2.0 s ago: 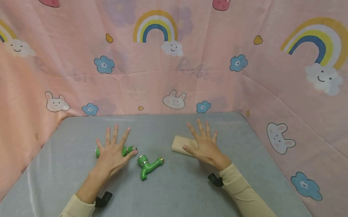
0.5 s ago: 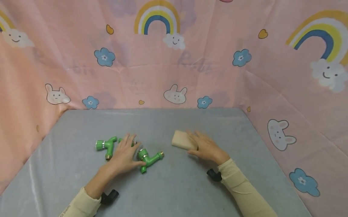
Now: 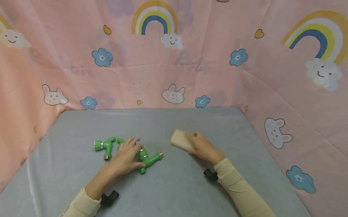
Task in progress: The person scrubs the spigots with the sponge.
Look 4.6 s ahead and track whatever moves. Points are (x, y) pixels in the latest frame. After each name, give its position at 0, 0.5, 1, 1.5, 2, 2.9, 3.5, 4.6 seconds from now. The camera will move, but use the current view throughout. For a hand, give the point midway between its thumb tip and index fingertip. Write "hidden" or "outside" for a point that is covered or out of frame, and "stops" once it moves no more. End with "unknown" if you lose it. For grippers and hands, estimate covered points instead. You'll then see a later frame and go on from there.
beige sponge: (183, 140) (171, 142) (164, 145) (175, 135) (169, 139) (176, 133) (177, 134) (168, 138)
green spigot: (148, 161) (148, 159) (145, 146) (144, 145) (144, 146) (144, 145) (144, 146) (153, 148)
left hand: (150, 156) (153, 152) (152, 142) (148, 139) (149, 139) (147, 137) (149, 139) (157, 146)
right hand: (191, 141) (181, 141) (171, 147) (181, 137) (175, 141) (182, 137) (182, 136) (176, 139)

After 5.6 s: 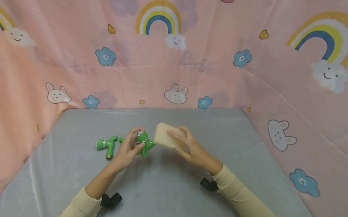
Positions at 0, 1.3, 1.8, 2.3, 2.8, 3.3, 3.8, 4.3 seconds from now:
beige sponge: (169, 136) (173, 130) (169, 135) (174, 131) (174, 136) (164, 137) (165, 137) (174, 130)
green spigot: (146, 143) (146, 143) (146, 144) (153, 149) (149, 148) (148, 147) (144, 142) (147, 139)
left hand: (150, 136) (151, 136) (151, 137) (155, 143) (153, 141) (153, 140) (151, 135) (151, 136)
right hand: (176, 139) (179, 136) (176, 140) (182, 133) (182, 135) (173, 142) (173, 141) (180, 135)

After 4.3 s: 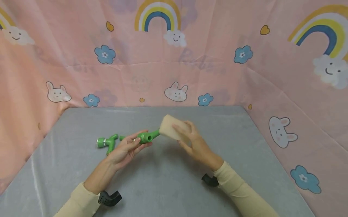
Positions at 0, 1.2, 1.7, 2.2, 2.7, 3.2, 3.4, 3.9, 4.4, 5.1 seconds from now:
beige sponge: (175, 128) (173, 130) (170, 135) (167, 137) (172, 134) (167, 139) (171, 135) (168, 141) (167, 142) (180, 132)
left hand: (151, 134) (151, 138) (153, 139) (153, 140) (150, 137) (149, 133) (148, 132) (157, 138) (154, 139) (147, 134)
right hand: (180, 133) (178, 135) (175, 138) (175, 141) (179, 139) (174, 142) (178, 139) (175, 144) (174, 145) (186, 136)

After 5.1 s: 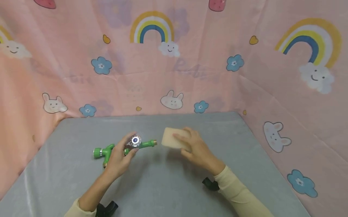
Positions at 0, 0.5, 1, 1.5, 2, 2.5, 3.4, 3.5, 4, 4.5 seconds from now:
beige sponge: (176, 139) (164, 149) (175, 140) (164, 149) (173, 137) (166, 144) (166, 147) (169, 144) (164, 146) (172, 147)
green spigot: (138, 144) (141, 148) (142, 151) (142, 147) (137, 143) (141, 149) (144, 149) (143, 148) (144, 149) (147, 150)
left hand: (143, 141) (148, 144) (148, 143) (148, 143) (143, 141) (148, 146) (151, 148) (150, 147) (152, 149) (151, 150)
right hand: (182, 142) (171, 151) (179, 144) (171, 150) (179, 140) (173, 147) (174, 149) (176, 147) (172, 147) (177, 147)

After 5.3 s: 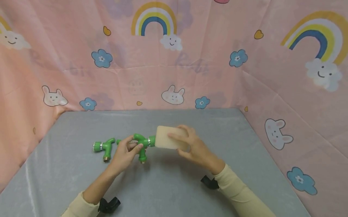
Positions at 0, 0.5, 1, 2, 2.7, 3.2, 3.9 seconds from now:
beige sponge: (171, 137) (163, 143) (173, 132) (162, 148) (164, 150) (173, 141) (166, 136)
green spigot: (144, 145) (143, 147) (142, 142) (141, 154) (145, 156) (143, 148) (138, 139)
left hand: (149, 142) (149, 142) (149, 143) (150, 148) (151, 152) (150, 145) (145, 139)
right hand: (178, 142) (170, 147) (179, 138) (170, 149) (170, 146) (179, 139) (173, 141)

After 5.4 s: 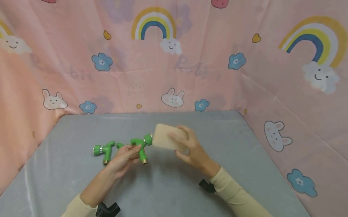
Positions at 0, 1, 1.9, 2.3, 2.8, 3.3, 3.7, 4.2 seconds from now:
beige sponge: (170, 137) (164, 148) (174, 140) stops
green spigot: (141, 145) (145, 153) (141, 153) stops
left hand: (149, 147) (154, 153) (145, 151) (145, 154) (143, 152) (137, 143) (130, 144) (127, 147)
right hand: (177, 143) (171, 148) (180, 142) stops

